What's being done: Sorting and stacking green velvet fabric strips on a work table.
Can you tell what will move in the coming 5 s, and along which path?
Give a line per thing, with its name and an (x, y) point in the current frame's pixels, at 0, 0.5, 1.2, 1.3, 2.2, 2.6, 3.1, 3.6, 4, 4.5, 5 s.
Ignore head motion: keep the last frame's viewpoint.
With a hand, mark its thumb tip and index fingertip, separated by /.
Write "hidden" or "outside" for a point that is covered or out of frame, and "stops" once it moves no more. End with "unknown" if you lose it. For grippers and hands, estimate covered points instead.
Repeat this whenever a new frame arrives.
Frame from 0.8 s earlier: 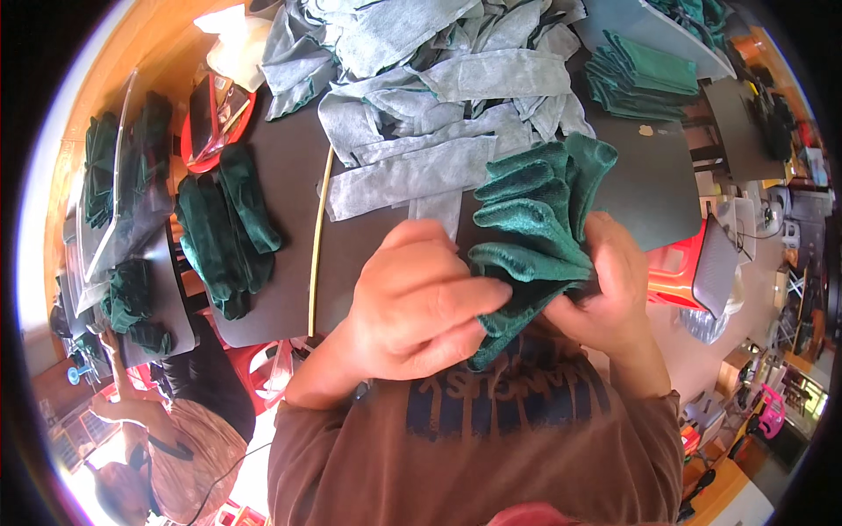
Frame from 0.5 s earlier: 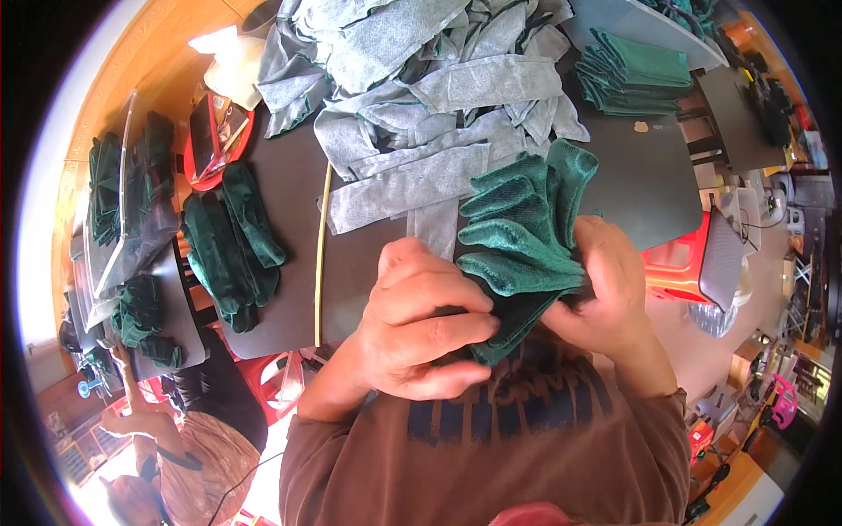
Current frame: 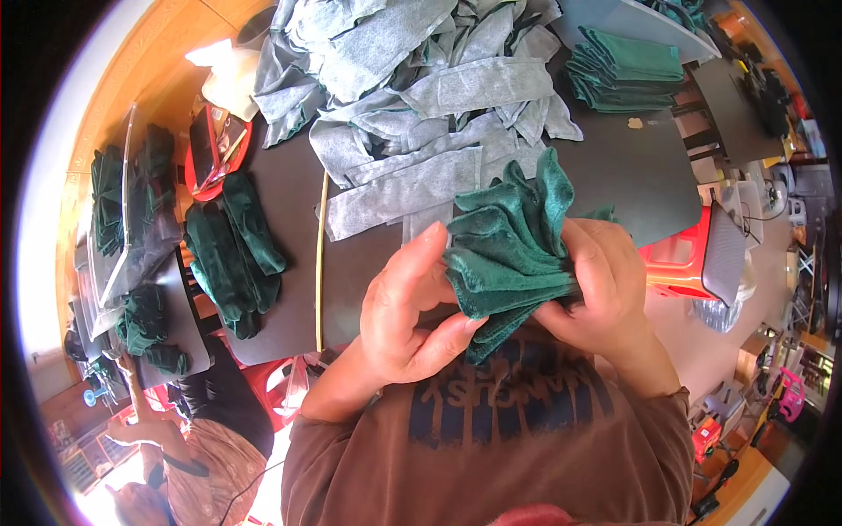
bundle of green velvet strips: (526, 256) (531, 258) (528, 267) (528, 268) (534, 264) (521, 279) (530, 300) (529, 307) (527, 299) (501, 314) (521, 306)
left hand: (484, 314)/(440, 216) (480, 324)/(479, 281) (471, 324)/(447, 252) (473, 318)/(449, 247) (496, 372)/(487, 330) (476, 343)/(460, 305) (482, 349)/(463, 310) (487, 340)/(480, 296) (481, 342)/(475, 312) (468, 334)/(418, 220) (464, 311)/(462, 271)
right hand: (543, 288)/(550, 213) (542, 285)/(553, 213) (538, 282)/(553, 218) (539, 281)/(556, 218) (541, 278)/(550, 214) (540, 273)/(543, 219) (528, 287)/(548, 244) (523, 282)/(542, 238) (522, 289)/(534, 233) (513, 313)/(513, 237) (540, 310)/(526, 235)

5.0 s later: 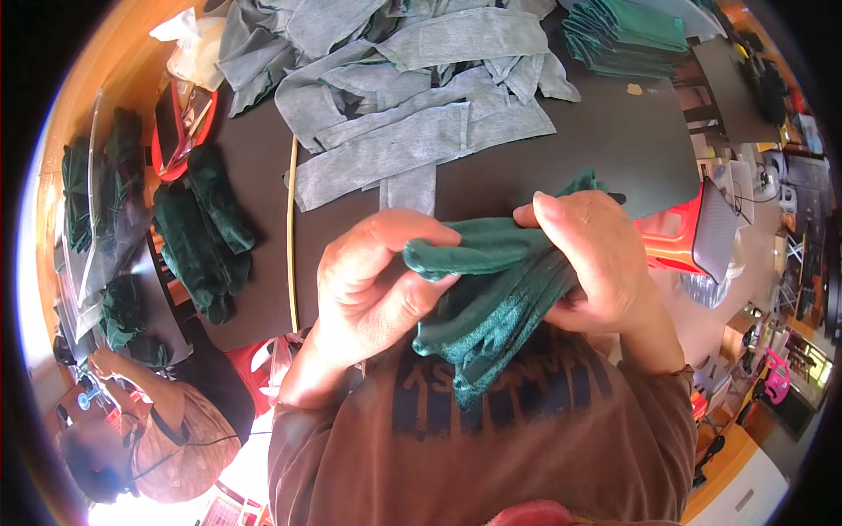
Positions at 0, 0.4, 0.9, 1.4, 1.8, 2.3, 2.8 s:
bundle of green velvet strips: (516, 279) (533, 245) (625, 191) (623, 152) (620, 148) (634, 151) (627, 153)
left hand: (451, 285)/(448, 240) (459, 283)/(392, 178) (576, 208)/(623, 126) (603, 167)/(624, 118) (587, 171)/(616, 107) (614, 172)/(659, 114) (578, 174)/(618, 110)
right hand: (535, 282)/(524, 197) (593, 269)/(555, 169) (634, 205)/(639, 102) (640, 166)/(634, 113) (631, 169)/(633, 121) (625, 167)/(626, 123) (648, 188)/(647, 133)

